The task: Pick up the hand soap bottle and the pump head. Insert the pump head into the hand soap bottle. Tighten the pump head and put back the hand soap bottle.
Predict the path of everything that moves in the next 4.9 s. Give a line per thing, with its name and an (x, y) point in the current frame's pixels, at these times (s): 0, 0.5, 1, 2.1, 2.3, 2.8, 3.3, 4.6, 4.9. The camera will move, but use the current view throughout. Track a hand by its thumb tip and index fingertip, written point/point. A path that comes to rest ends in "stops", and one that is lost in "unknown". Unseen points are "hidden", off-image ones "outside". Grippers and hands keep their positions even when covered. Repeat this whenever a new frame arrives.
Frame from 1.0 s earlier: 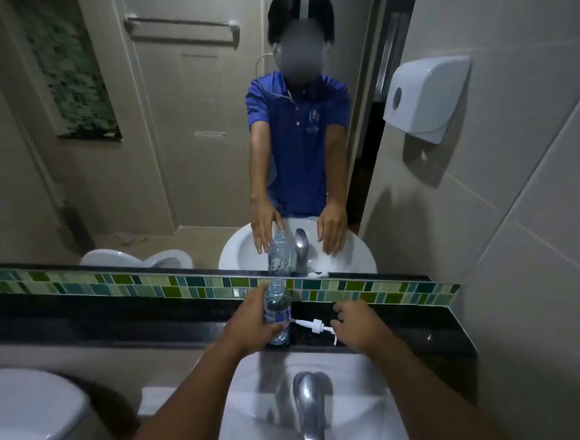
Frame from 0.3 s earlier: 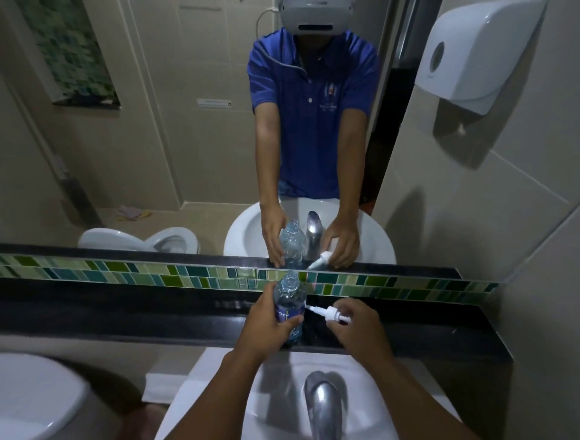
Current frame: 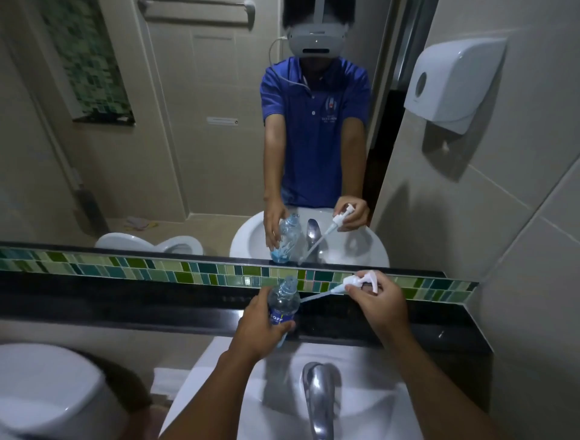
clear soap bottle with blue label: (283, 310) (269, 345) (266, 357) (302, 415) (309, 403) (310, 396) (324, 422) outside outside
white pump head with tube: (353, 283) (383, 274) (384, 285) (352, 349) (349, 341) (335, 339) (354, 359) (387, 422) (394, 419)
left hand: (296, 327)/(280, 292) (283, 361)/(268, 320) (281, 375)/(267, 336) (317, 438)/(304, 380) (325, 425)/(312, 372) (323, 408)/(316, 363) (339, 435)/(331, 381) outside/(352, 434) outside/(351, 422)
right hand: (347, 289)/(354, 285) (381, 271)/(385, 267) (380, 281)/(383, 278) (345, 357)/(351, 337) (347, 351)/(349, 331) (336, 351)/(331, 325) (352, 365)/(350, 348) (360, 429)/(372, 406) (374, 424)/(363, 392)

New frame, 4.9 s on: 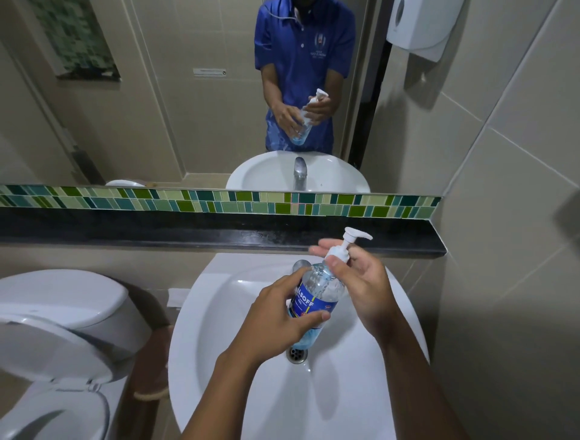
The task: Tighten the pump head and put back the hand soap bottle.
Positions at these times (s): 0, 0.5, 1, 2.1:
clear soap bottle with blue label: (314, 306) (316, 309) (314, 312) (301, 220)
white pump head with tube: (341, 250) (337, 254) (332, 254) (308, 180)
left hand: (328, 313)/(315, 266) (327, 317)/(318, 273) (323, 316)/(315, 274) (307, 228)/(294, 198)
right hand: (327, 255)/(323, 243) (327, 258)/(319, 246) (329, 258)/(314, 245) (304, 192)/(310, 176)

